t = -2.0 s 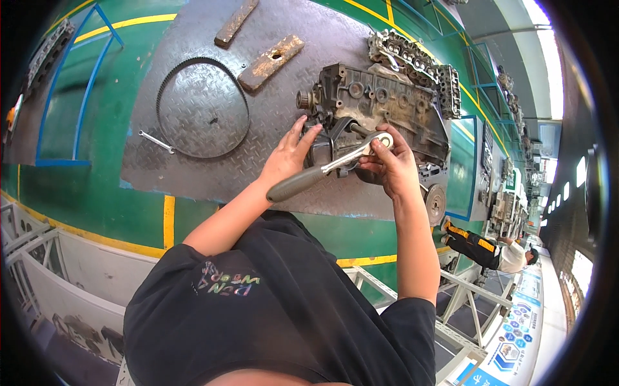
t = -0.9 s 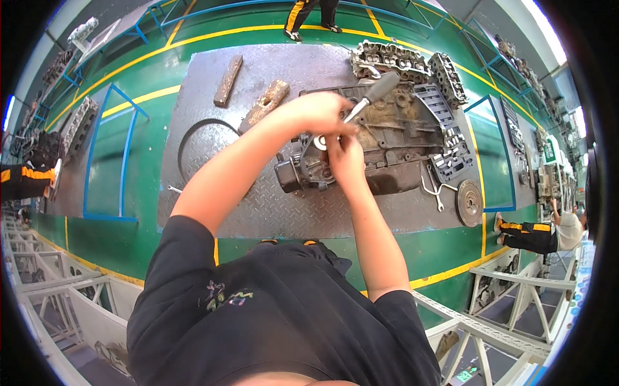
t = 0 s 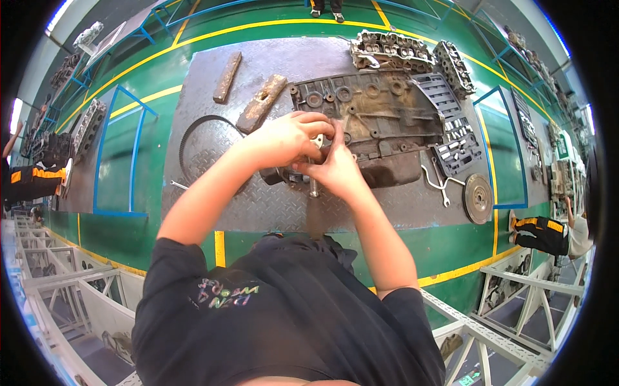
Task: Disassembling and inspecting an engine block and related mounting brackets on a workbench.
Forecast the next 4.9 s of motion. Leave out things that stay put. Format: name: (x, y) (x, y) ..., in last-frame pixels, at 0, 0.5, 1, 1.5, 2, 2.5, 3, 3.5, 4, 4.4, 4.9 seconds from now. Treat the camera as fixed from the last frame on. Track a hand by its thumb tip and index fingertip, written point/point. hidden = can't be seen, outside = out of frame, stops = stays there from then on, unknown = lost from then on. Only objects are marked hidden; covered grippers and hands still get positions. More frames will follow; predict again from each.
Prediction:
ratchet wrench with extension and socket: (315, 172) (381, 180) (383, 233) (365, 229) (385, 291) (380, 302) (409, 261) (418, 257) (413, 223) (391, 228) (397, 225)
dark steel bolt: (224, 164) (224, 164) (224, 164) (224, 164) (225, 171) (225, 182) (314, 176) (245, 209) hidden hidden hidden
left hand: (301, 162)/(317, 159) (285, 179)/(265, 157) (281, 177)/(272, 158) (240, 218)/(240, 223) (230, 169)/(232, 163) (224, 187)/(221, 179) (315, 177)/(311, 167) (222, 209)/(236, 207) (230, 172)/(246, 168) (230, 170)/(246, 170) (235, 173)/(247, 174)
right hand: (303, 162)/(330, 123) (372, 187)/(378, 155) (374, 232)/(380, 225) (358, 237)/(361, 224) (375, 290)/(384, 287) (371, 300)/(378, 301) (403, 261)/(406, 260) (411, 260)/(418, 262) (405, 232)/(412, 228) (384, 240)/(394, 232) (389, 236)/(398, 228)

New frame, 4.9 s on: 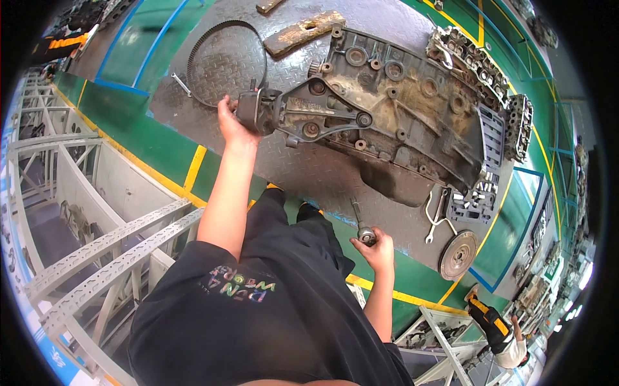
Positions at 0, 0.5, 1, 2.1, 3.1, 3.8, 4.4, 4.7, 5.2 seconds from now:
ratchet wrench with extension and socket: (367, 235) (363, 243) (361, 243) (365, 236) (392, 217) (394, 219) (400, 221) (409, 268) (401, 196)
left hand: (224, 95)/(237, 100) (220, 92)/(230, 105) (224, 93)/(233, 102) (229, 137)/(231, 146) (226, 133)/(236, 137) (214, 100)/(219, 96) (250, 156)/(245, 156) (239, 102)/(235, 95) (266, 98)/(254, 90)
right hand: (352, 242)/(366, 239) (351, 248)/(363, 244) (349, 248)/(360, 244) (356, 236)/(365, 233) (391, 216)/(399, 213) (391, 227)/(407, 223) (392, 220)/(402, 225) (400, 265)/(415, 259) (377, 196)/(406, 184)

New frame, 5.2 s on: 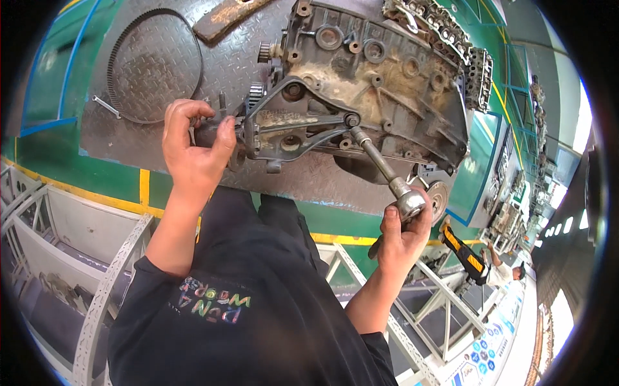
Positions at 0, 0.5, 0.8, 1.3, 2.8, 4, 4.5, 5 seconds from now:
ratchet wrench with extension and socket: (404, 205) (370, 234) (327, 254) (322, 266) (409, 193) (411, 172) (407, 176) (409, 170)
black engine mount bracket: (278, 123) (278, 123) (278, 123) (278, 123) (278, 123) (281, 123) (281, 119) (257, 107)
left hand: (228, 120)/(210, 114) (235, 107)/(216, 105) (165, 162)/(165, 171) (162, 206)/(159, 205) (231, 144)/(198, 114) (241, 138)/(215, 124) (237, 129)/(213, 117) (341, 169)/(348, 136)
right hand: (380, 209)/(406, 189) (361, 243)/(373, 226) (334, 256)/(329, 246) (322, 266)/(325, 256) (403, 187)/(421, 176) (384, 167)/(407, 170) (393, 187)/(409, 180) (407, 174)/(410, 143)

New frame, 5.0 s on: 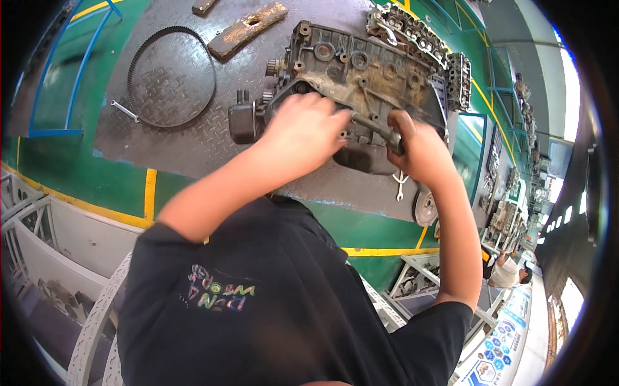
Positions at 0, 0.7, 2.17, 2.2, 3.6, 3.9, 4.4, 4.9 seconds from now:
ratchet wrench with extension and socket: (394, 141) (401, 106) (427, 136) (427, 143) (343, 222) (339, 223) (342, 219) (351, 211)
dark steel bolt: hidden hidden hidden hidden (295, 112) (300, 116) (304, 124) (188, 181)
left hand: (340, 143)/(343, 117) (369, 116)/(365, 104) (335, 120)/(336, 98) (336, 119)/(335, 98) (313, 122)/(325, 108) (310, 121)/(325, 110) (312, 126)/(327, 118) (193, 184)/(195, 174)
right hand: (393, 148)/(391, 121) (414, 121)/(413, 109) (417, 146)/(421, 147) (418, 154)/(422, 155) (342, 224)/(342, 220) (339, 225)/(339, 220) (343, 222)/(343, 216) (350, 216)/(350, 209)

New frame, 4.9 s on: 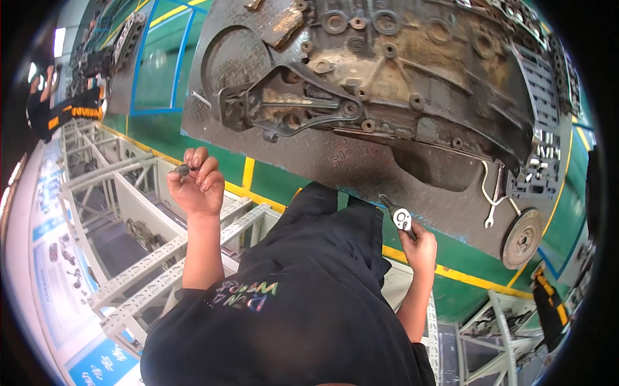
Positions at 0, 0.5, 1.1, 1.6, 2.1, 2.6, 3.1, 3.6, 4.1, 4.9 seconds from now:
ratchet wrench with extension and socket: (407, 228) (393, 220) (390, 219) (389, 227) (390, 216) (387, 216) (417, 224) (437, 237) (432, 249) (379, 290)
black engine mount bracket: (285, 101) (285, 101) (307, 104) (288, 101) (289, 104) (291, 101) (302, 103) stops
dark steel bolt: (184, 171) (233, 151) hidden hidden hidden hidden hidden (267, 181) hidden hidden
left hand: (179, 174)/(187, 165) (221, 138)/(232, 144) (256, 116)/(260, 125) (233, 88)/(238, 91) (238, 100)/(241, 104) (237, 97)/(241, 101) (225, 116)/(247, 118) (266, 171)/(267, 173) (281, 156)/(280, 151) (285, 127)/(282, 118)
right hand: (403, 233)/(407, 225) (387, 228)/(393, 220) (383, 228)/(391, 220) (383, 234)/(390, 226) (384, 224)/(392, 216) (383, 223)/(391, 216) (411, 227)/(421, 227) (436, 235)/(429, 236) (438, 247)/(430, 245) (385, 290)/(376, 289)

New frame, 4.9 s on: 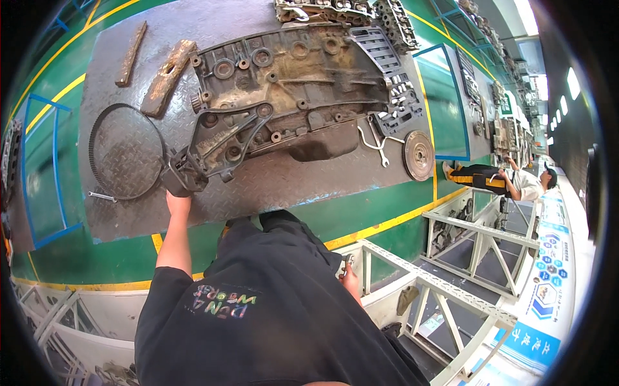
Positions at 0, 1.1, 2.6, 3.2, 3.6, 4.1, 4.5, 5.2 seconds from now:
ratchet wrench with extension and socket: (345, 267) (347, 237) (279, 159) (260, 148) (253, 94) (259, 99) (256, 84) (259, 77)
left hand: (187, 189)/(180, 182) (184, 145)/(177, 127) (212, 190)/(164, 149) (230, 140)/(229, 104) (224, 114)/(219, 101) (228, 119)/(234, 100) stops
right hand: (350, 263)/(342, 269) (346, 234)/(342, 240) (276, 163)/(277, 173) (258, 161)/(268, 145) (276, 121)/(293, 110) (273, 119)/(281, 100) (256, 97)/(254, 83) (264, 66)/(257, 52)

